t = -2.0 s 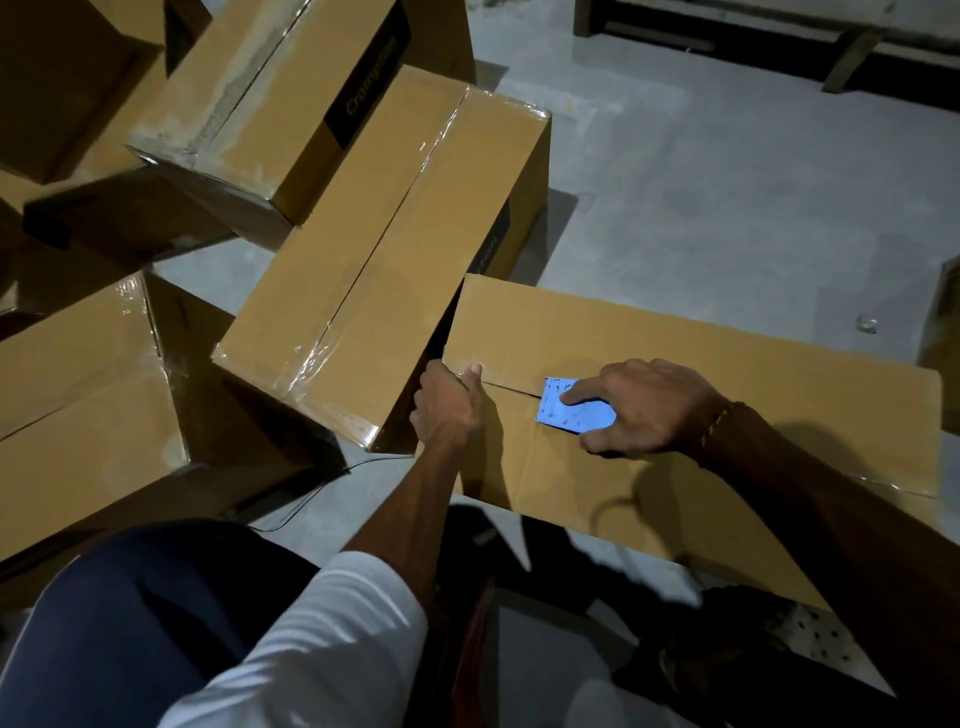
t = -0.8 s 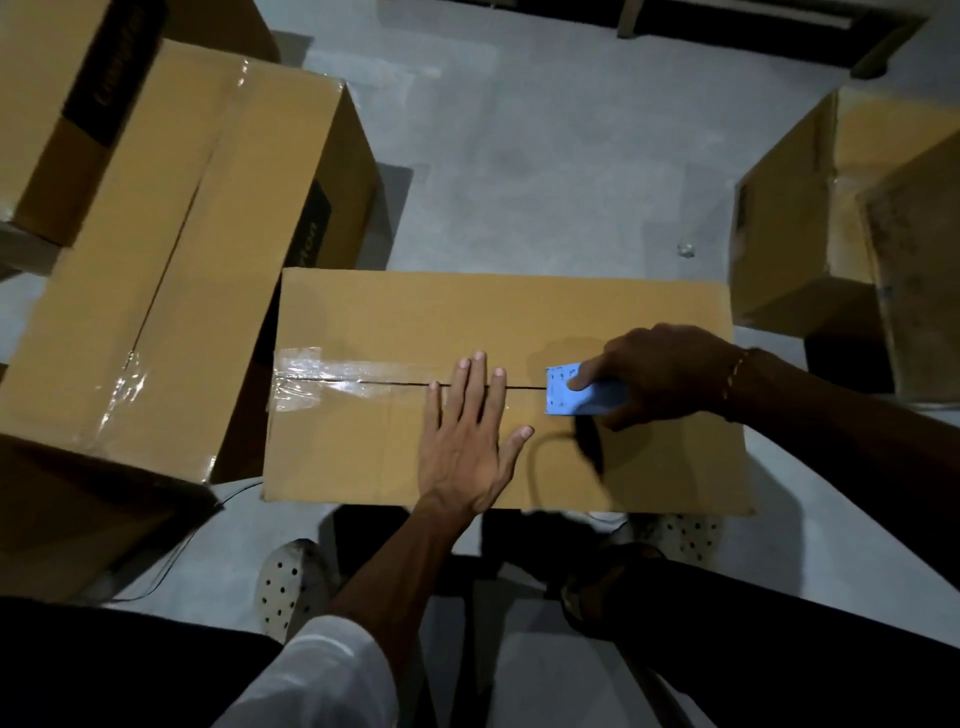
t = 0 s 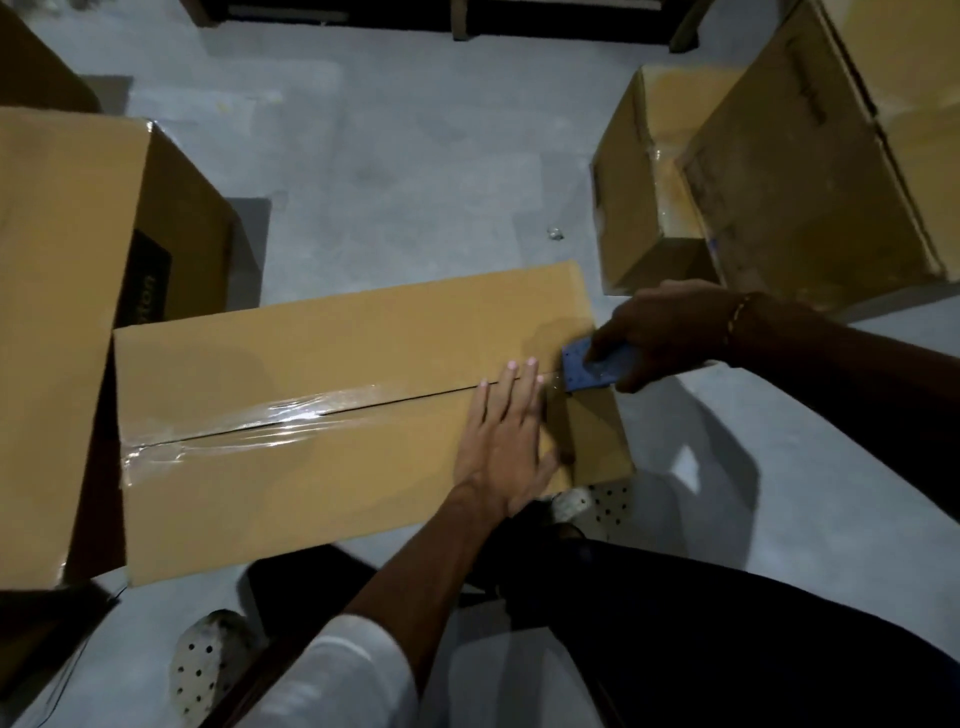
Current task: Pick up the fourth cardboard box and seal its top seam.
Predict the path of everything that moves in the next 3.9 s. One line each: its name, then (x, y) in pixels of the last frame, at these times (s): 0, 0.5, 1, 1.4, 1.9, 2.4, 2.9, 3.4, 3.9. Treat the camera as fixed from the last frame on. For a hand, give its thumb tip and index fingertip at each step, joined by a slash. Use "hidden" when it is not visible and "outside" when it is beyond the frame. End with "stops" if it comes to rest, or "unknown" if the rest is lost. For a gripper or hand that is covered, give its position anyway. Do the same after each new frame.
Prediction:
blue tape dispenser with clear tape roll: (593, 363) (611, 364) (651, 367) (635, 368) (643, 389) (674, 350) (554, 357) (453, 394) (381, 461)
long brown cardboard box: (372, 410) (368, 408) (372, 395) (377, 391) (377, 390) (387, 389) (397, 386) (398, 363) (428, 324)
left hand: (565, 445)/(535, 373) (625, 443)/(553, 363) (624, 444)/(560, 363) (628, 441)/(590, 366) (637, 420)/(626, 370) (571, 445)/(563, 382) (238, 470)/(168, 432) (285, 505)/(207, 465) (336, 461)/(346, 495)
right hand: (618, 390)/(582, 353) (641, 383)/(601, 350) (675, 395)/(646, 362) (647, 377)/(636, 340) (627, 400)/(634, 391) (696, 316)/(681, 323) (549, 291)/(526, 278) (447, 322)/(430, 295) (356, 399)/(337, 368)

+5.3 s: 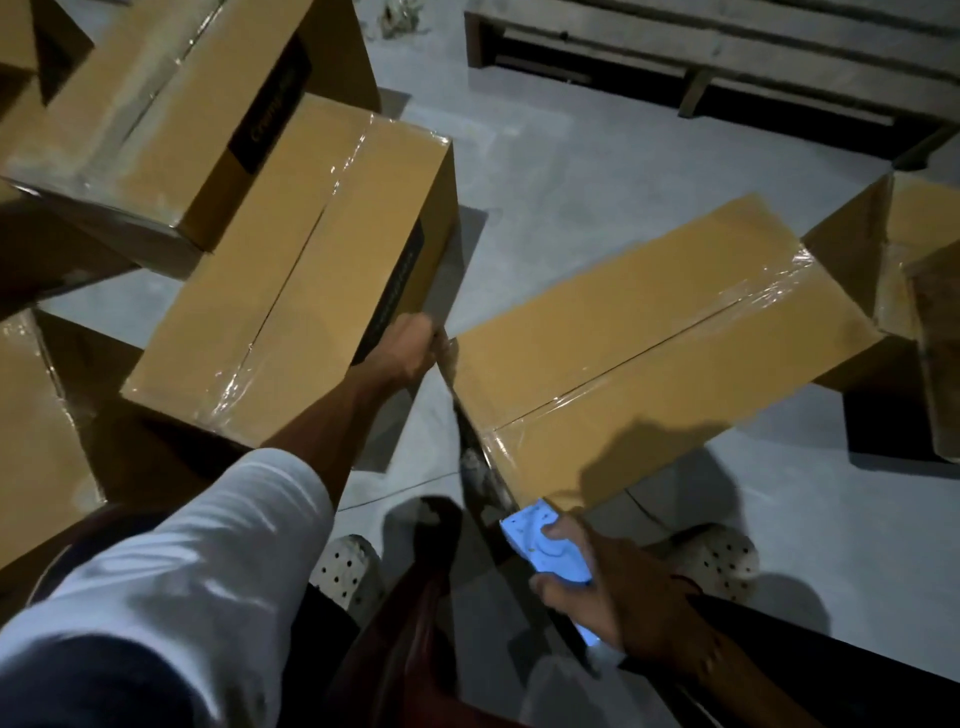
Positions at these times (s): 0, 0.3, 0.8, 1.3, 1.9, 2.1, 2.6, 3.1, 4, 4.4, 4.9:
blue tape dispenser with clear tape roll: (552, 552) (522, 546) (532, 539) (545, 538) (530, 537) (528, 535) (527, 534) (529, 535) (561, 580) (577, 572) (626, 475)
left hand: (432, 346)/(440, 356) (420, 341)/(429, 350) (422, 342)/(424, 351) (429, 334)/(424, 352) (422, 337)/(418, 355) (424, 337)/(420, 352) (454, 342)/(429, 360) (498, 385)/(451, 331) (506, 414)/(454, 355) (507, 416)/(454, 359) (480, 360)/(433, 349)
right hand: (531, 580)/(544, 525) (505, 580)/(521, 538) (523, 569)/(538, 526) (528, 565)/(545, 515) (514, 560)/(530, 523) (513, 560)/(531, 526) (510, 557)/(530, 530) (511, 553)/(527, 521) (546, 604)/(559, 567) (556, 582)/(570, 550) (639, 442)/(625, 431)

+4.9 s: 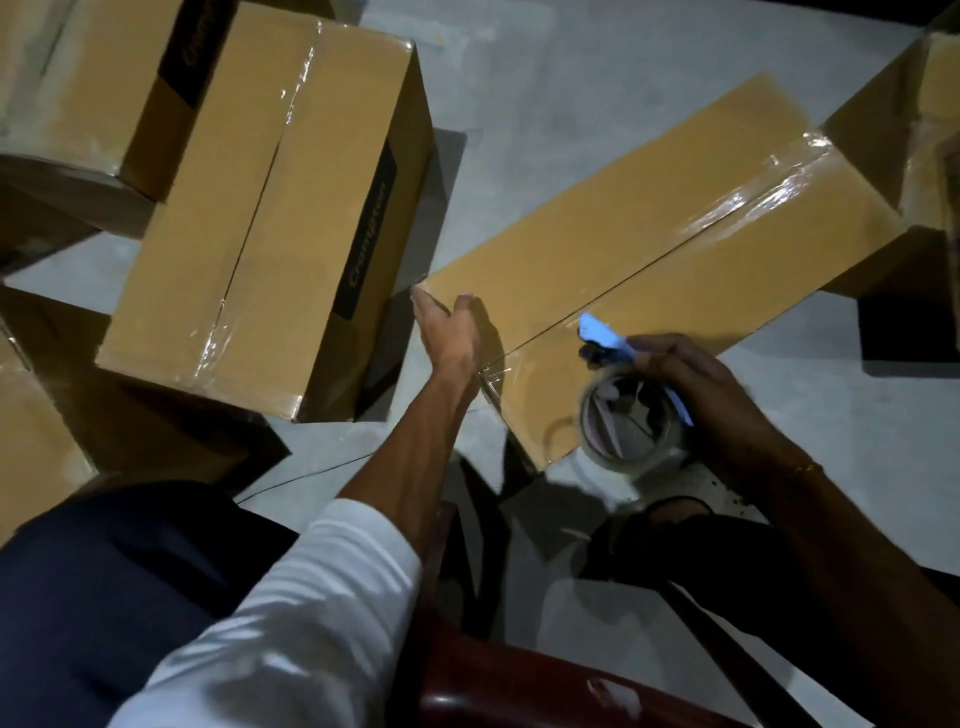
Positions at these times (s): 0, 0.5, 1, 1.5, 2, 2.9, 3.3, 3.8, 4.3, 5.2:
blue tape dispenser with clear tape roll: (629, 399) (605, 379) (606, 379) (634, 376) (486, 409) (524, 363) (429, 412) (671, 412) (928, 622) (694, 224)
long brown cardboard box: (657, 263) (668, 257) (680, 258) (686, 252) (591, 269) (555, 299) (460, 307) (442, 308) stops
left hand: (468, 294)/(417, 287) (497, 361)/(508, 383) (567, 461)/(572, 500) (491, 279)/(469, 245) (419, 259)/(369, 246) (406, 282)/(370, 286) (329, 305)/(305, 279) (585, 232)/(615, 321) (695, 409)/(725, 436) (528, 88)/(532, 93)
right hand: (641, 364)/(626, 354) (628, 348)/(622, 337) (628, 348)/(616, 341) (672, 350)/(657, 342) (522, 385)/(507, 385) (554, 329)/(538, 331) (455, 370)/(424, 390) (706, 346)/(663, 298) (930, 649)/outside (704, 253)/(679, 222)

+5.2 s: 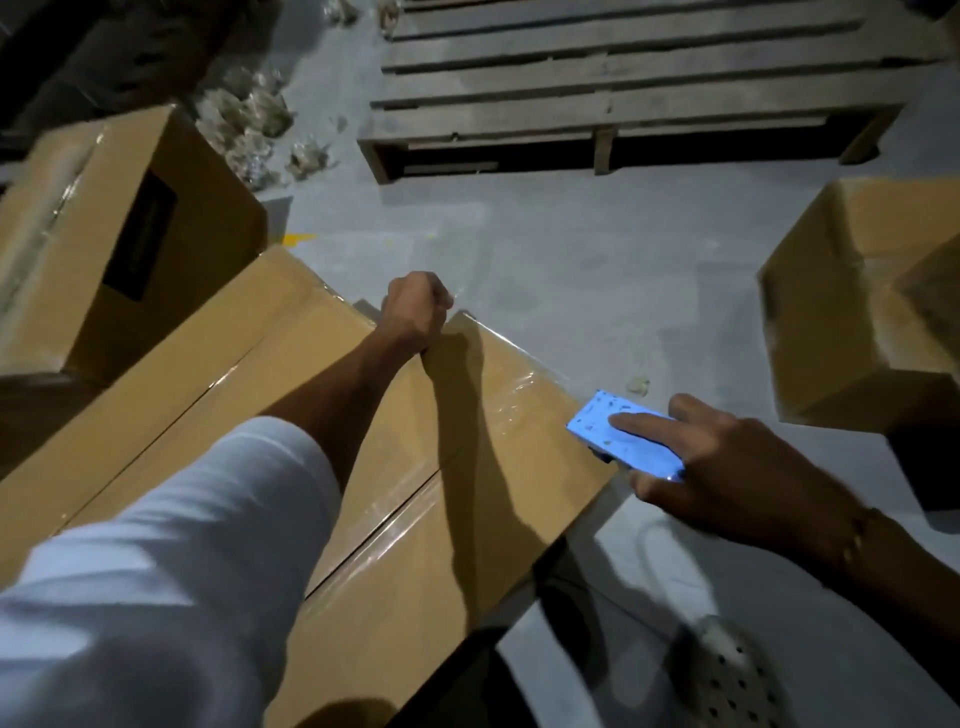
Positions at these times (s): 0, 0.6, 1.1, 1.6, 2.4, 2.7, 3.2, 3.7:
blue tape dispenser with clear tape roll: (624, 435) (617, 429) (614, 424) (616, 424) (692, 480) (694, 487) (694, 492) (740, 510)
long brown cardboard box: (417, 510) (417, 510) (417, 510) (417, 510) (428, 512) (421, 499) (416, 497) (372, 520)
left hand: (438, 300)/(445, 302) (446, 295)/(451, 295) (442, 297)/(450, 298) (459, 302)/(452, 324) (507, 328)/(479, 325) (505, 326)/(478, 326) (505, 328)/(476, 325) (543, 389)/(511, 339)
right hand: (639, 478)/(610, 428) (625, 462)/(597, 417) (622, 453)/(601, 424) (617, 453)/(607, 429) (681, 505)/(655, 447) (687, 510)/(662, 448) (685, 516)/(661, 455) (728, 510)/(725, 482)

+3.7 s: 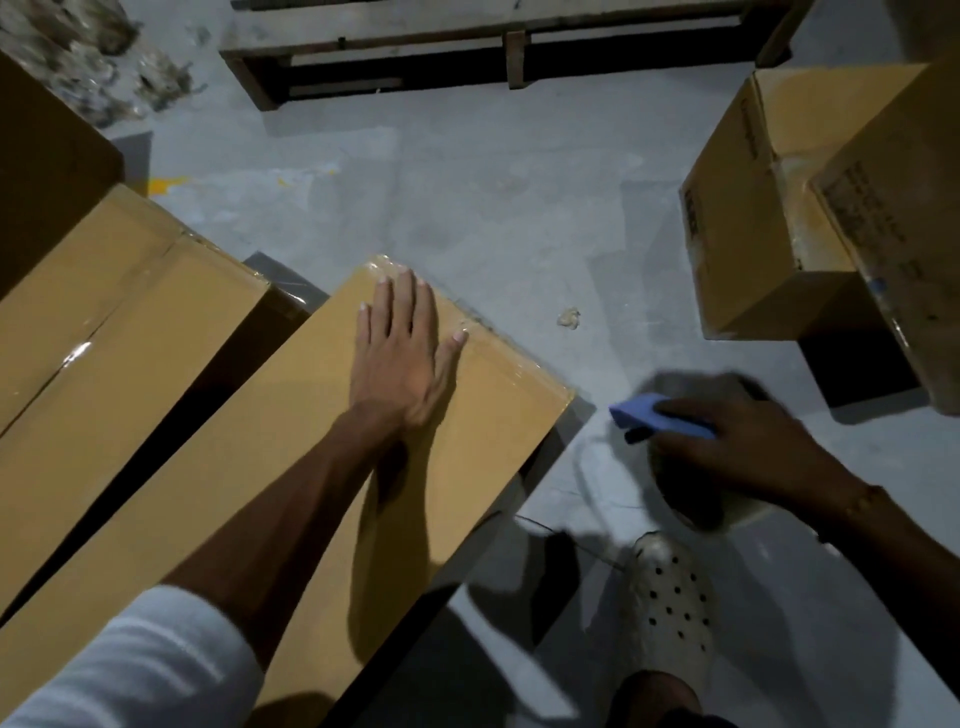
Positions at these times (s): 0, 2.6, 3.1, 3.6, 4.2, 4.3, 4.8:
blue tape dispenser with clear tape roll: (667, 432) (431, 589) (105, 676) outside outside outside hidden
long brown cardboard box: (300, 495) (193, 605) hidden hidden hidden hidden (137, 264)
left hand: (459, 330)/(420, 278) (218, 463)/(181, 451) outside outside outside outside outside
right hand: (655, 434)/(653, 406) outside unknown

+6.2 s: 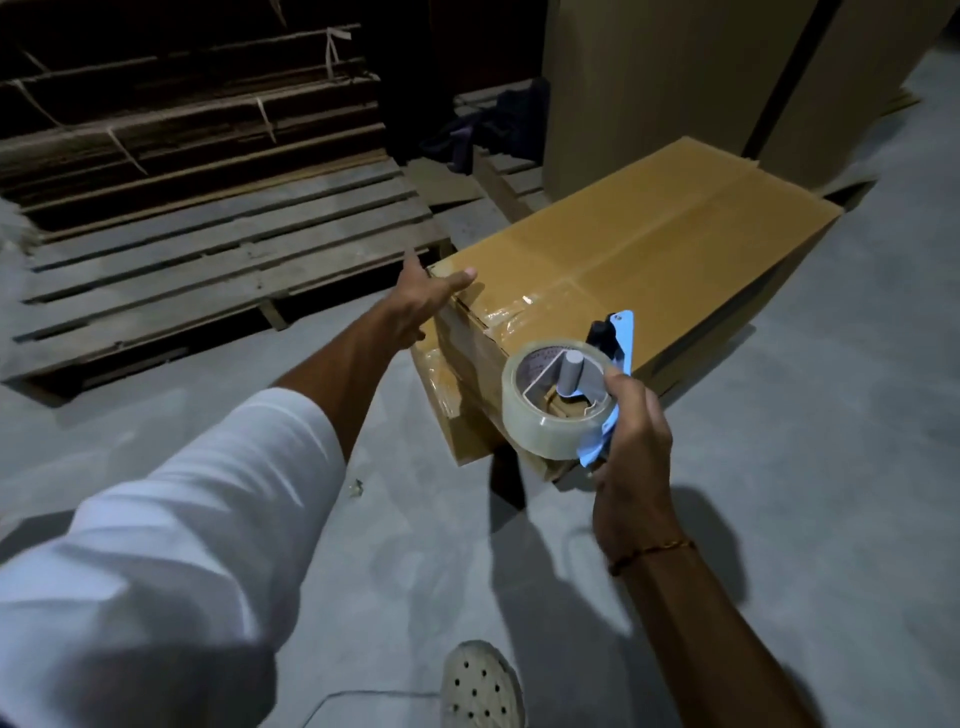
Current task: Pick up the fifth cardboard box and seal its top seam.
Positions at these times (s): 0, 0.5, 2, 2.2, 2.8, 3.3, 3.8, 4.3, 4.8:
blue tape dispenser with clear tape roll: (570, 395) (469, 444) outside outside (295, 526) (397, 566) (206, 722) outside outside
brown cardboard box with old tape: (630, 285) (546, 302) (220, 706) outside (179, 705) (260, 670) (255, 676) (286, 659) (286, 659)
left hand: (476, 272)/(409, 253) (404, 315)/(348, 323) outside outside outside outside outside outside outside
right hand: (610, 375)/(601, 368) (503, 406)/(496, 408) outside outside (288, 503)/(302, 504) (393, 542)/(399, 539) (208, 687)/(186, 658) outside outside

